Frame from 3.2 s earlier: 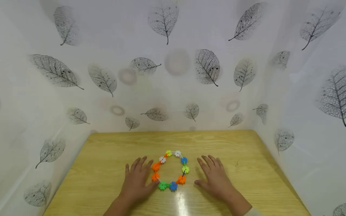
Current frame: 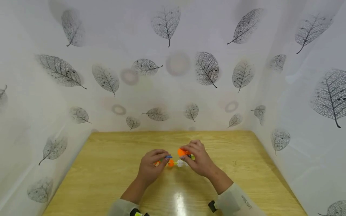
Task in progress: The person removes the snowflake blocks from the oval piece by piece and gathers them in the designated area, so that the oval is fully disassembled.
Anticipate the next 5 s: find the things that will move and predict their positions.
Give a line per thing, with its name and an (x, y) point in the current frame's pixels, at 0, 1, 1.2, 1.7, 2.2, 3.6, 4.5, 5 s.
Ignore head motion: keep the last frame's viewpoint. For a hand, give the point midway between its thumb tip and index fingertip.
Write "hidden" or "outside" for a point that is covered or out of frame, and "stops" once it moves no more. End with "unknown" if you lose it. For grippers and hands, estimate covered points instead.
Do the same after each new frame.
orange snowflake block: (181, 152) (184, 156) (184, 157) (181, 158) (178, 158) (158, 153) (145, 159) (148, 162)
orange snowflake block: (186, 153) (188, 156) (188, 157) (185, 159) (183, 158) (191, 157) stops
left hand: (169, 159) (175, 174) (175, 165) (179, 161) (176, 160) (156, 154) (142, 158) (145, 162)
right hand: (180, 154) (183, 158) (182, 159) (179, 161) (184, 160) (192, 158) stops

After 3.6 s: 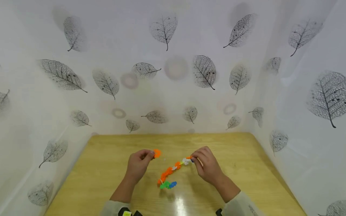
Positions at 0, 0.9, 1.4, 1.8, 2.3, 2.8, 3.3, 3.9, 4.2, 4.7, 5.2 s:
orange snowflake block: (157, 154) (144, 160) (147, 163) (151, 165) stops
orange snowflake block: (189, 158) (191, 159) (189, 159) (188, 159) (189, 160) (188, 161) (188, 161) (185, 161) stops
left hand: (155, 156) (141, 160) (144, 164) (148, 165) (147, 165) (153, 161) (168, 160) (183, 163) (184, 163) (183, 163) (181, 163)
right hand: (191, 159) (192, 160) (191, 160) (190, 160) (190, 160) (190, 161) (189, 161) (187, 162) (186, 162) (185, 164) (185, 165)

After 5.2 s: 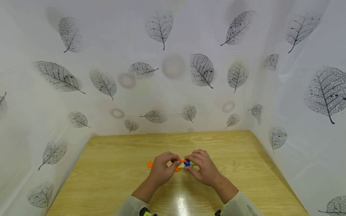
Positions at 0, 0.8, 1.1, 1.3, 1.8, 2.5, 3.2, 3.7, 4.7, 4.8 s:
orange snowflake block: (182, 161) (156, 156) (147, 158) (143, 159) (141, 165) stops
left hand: (180, 162) (155, 157) (145, 158) (141, 159) (139, 164) (139, 163) (140, 163) (153, 159) (183, 165) (183, 166)

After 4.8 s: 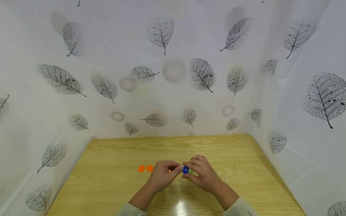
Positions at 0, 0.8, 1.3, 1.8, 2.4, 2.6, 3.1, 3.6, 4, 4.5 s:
multicolored snowflake block chain: (173, 172) (186, 172) (182, 169) (177, 168) (175, 170) stops
dark blue snowflake block: (185, 170) (183, 171) (182, 170) (181, 171) (163, 161) (161, 162) (150, 164) (141, 165) (135, 165) (133, 169)
left hand: (183, 169) (182, 172) (180, 172) (178, 173) (161, 164) (158, 163) (149, 164) (139, 165) (132, 165) (130, 168)
right hand: (182, 172) (183, 172) (186, 173) (185, 174) (194, 170) stops

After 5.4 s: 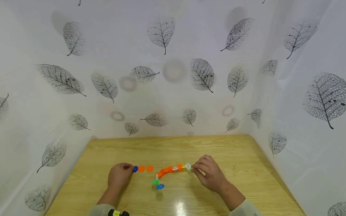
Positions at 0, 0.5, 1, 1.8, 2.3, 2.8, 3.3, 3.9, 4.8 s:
yellow snowflake block: (192, 168) (191, 168) (191, 168) (188, 168) (184, 170) (184, 170) (183, 170) (175, 160) (153, 157)
left hand: (132, 167) (142, 164) (156, 163) (178, 168) (182, 171) (183, 171) (181, 171) (172, 162) (150, 160)
right hand: (191, 170) (191, 169) (190, 169) (188, 170) (186, 171) (185, 172) (184, 173) (187, 172) (188, 173)

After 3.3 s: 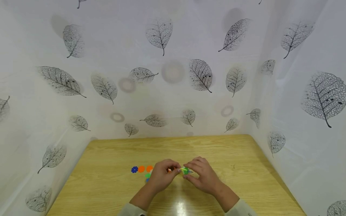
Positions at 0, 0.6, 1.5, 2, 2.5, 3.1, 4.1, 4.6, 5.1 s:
yellow snowflake block: (182, 170) (174, 160) (153, 158) (141, 159) (131, 162) (127, 168) (128, 170) hidden hidden
left hand: (181, 171) (171, 161) (150, 160) (138, 161) (128, 163) (123, 168) (124, 167) (138, 161) (151, 160)

